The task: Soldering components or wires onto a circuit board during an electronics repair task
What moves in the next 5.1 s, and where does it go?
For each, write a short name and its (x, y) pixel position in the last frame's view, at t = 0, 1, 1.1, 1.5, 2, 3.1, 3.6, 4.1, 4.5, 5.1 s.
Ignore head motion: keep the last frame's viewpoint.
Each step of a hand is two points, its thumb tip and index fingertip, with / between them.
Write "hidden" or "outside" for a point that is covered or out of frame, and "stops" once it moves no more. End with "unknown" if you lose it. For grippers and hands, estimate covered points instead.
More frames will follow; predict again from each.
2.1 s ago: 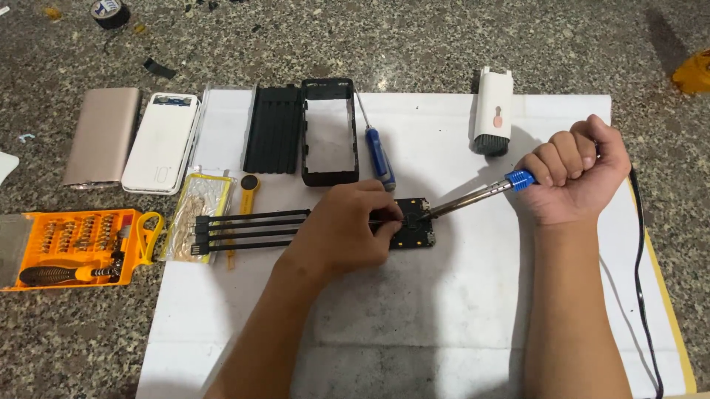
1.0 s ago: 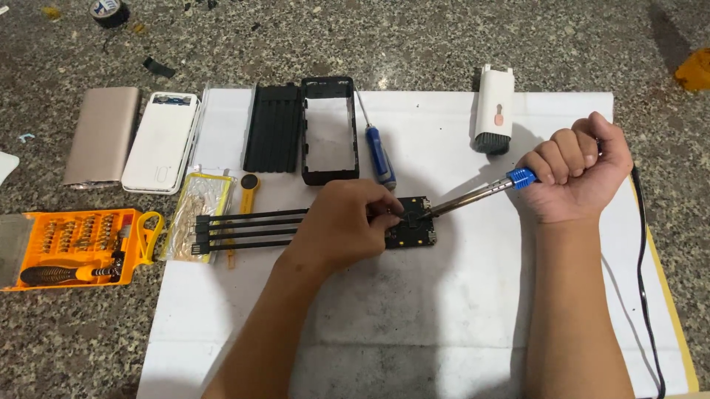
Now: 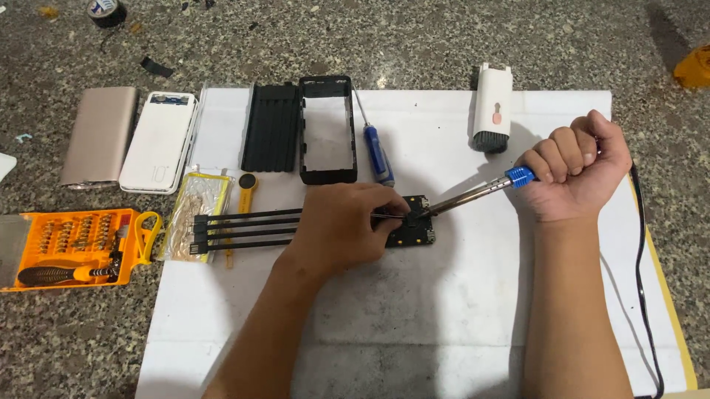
thin solder wire: (395, 216) (401, 216) (401, 216) (404, 213) (404, 211) (416, 208) (418, 208) (407, 201) (405, 199) (398, 196)
left hand: (397, 221)/(405, 210) (395, 215)/(401, 211) (396, 215)/(400, 210) (397, 206)/(397, 210) (395, 200)/(399, 208) (404, 200)/(407, 212) (409, 201)/(408, 217) (398, 194)/(383, 217) (394, 195)/(369, 215) (387, 194)/(364, 206)

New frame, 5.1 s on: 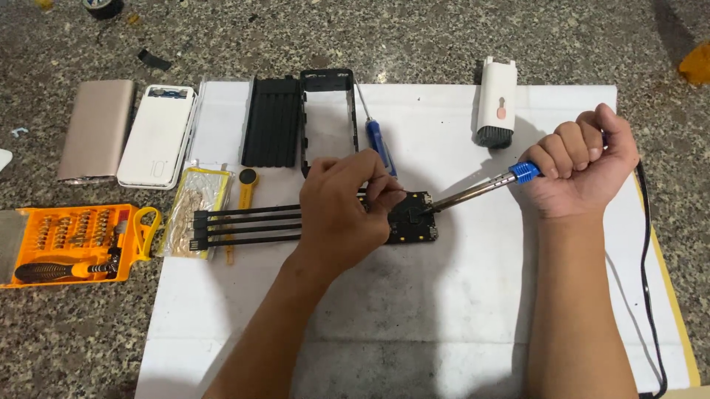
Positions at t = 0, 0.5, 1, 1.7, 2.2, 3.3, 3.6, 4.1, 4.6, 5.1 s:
thin solder wire: (403, 192) (403, 188) (398, 185) hidden hidden (401, 214) (397, 217) (397, 213) stops
left hand: (391, 190)/(368, 202) (392, 189)/(371, 204) (385, 183)/(362, 201) (367, 216)/(383, 221) (377, 224)/(389, 228) (402, 218)/(402, 211) (402, 220)/(398, 217) (403, 219)/(397, 211) (405, 222)/(395, 216) (406, 218)/(393, 217)

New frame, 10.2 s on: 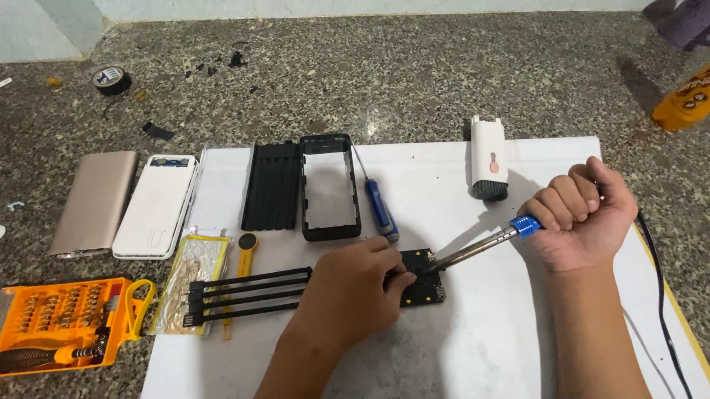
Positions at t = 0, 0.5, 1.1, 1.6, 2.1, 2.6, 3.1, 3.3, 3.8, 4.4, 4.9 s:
blue-handled soldering iron: (520, 227) (522, 223) (521, 228) (528, 226) (504, 225) (497, 227) stops
thin solder wire: (407, 273) (391, 262) stops
left hand: (412, 278)/(398, 279) (386, 266)/(377, 269) (375, 268)/(373, 276) stops
right hand: (592, 166)/(595, 209) (594, 161)/(597, 205) (594, 167)/(598, 211) (608, 165)/(603, 212) (592, 166)/(581, 213) (581, 165)/(573, 212) (581, 165)/(574, 213) (583, 166)/(573, 213) (581, 164)/(573, 212) (575, 165)/(571, 212) (571, 165)/(573, 212)

